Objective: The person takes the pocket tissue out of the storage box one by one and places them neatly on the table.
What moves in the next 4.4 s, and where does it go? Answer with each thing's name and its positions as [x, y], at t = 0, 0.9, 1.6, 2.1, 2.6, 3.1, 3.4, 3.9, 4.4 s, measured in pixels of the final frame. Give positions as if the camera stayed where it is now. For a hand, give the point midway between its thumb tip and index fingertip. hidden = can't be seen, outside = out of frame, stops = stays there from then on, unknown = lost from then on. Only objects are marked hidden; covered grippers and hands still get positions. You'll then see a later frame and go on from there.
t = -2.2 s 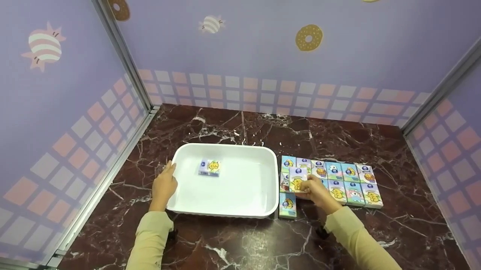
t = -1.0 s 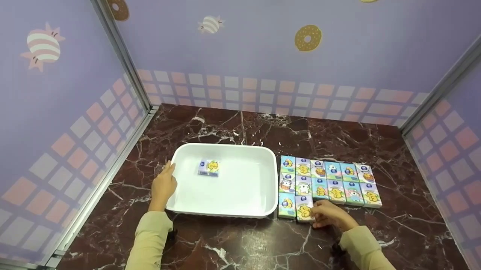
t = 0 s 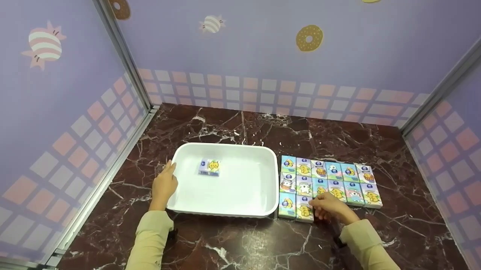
right hand: [309, 203] [285, 181] [260, 166] [242, 158] [231, 155] [222, 166] [217, 174] [215, 181] [213, 182]

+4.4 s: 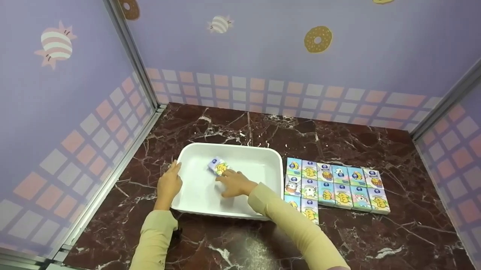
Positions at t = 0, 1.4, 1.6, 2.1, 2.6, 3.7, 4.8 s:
purple tissue pack with yellow cartoon: [219, 167] [223, 172] [224, 172] [225, 173] [224, 176] [235, 166] [266, 166]
right hand: [217, 183] [223, 179] [225, 172] [230, 172] [230, 172] [237, 163] [268, 164]

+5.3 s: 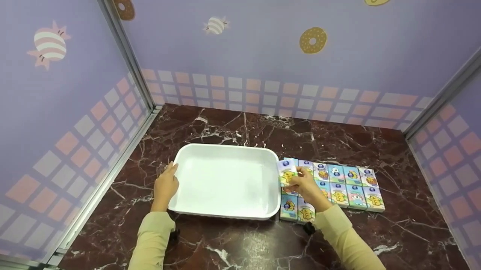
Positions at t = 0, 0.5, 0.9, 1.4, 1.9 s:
purple tissue pack with yellow cartoon: [288, 173] [308, 190] [318, 198] [326, 209] [325, 217]
right hand: [287, 174] [310, 188] [318, 198] [329, 213] [329, 216]

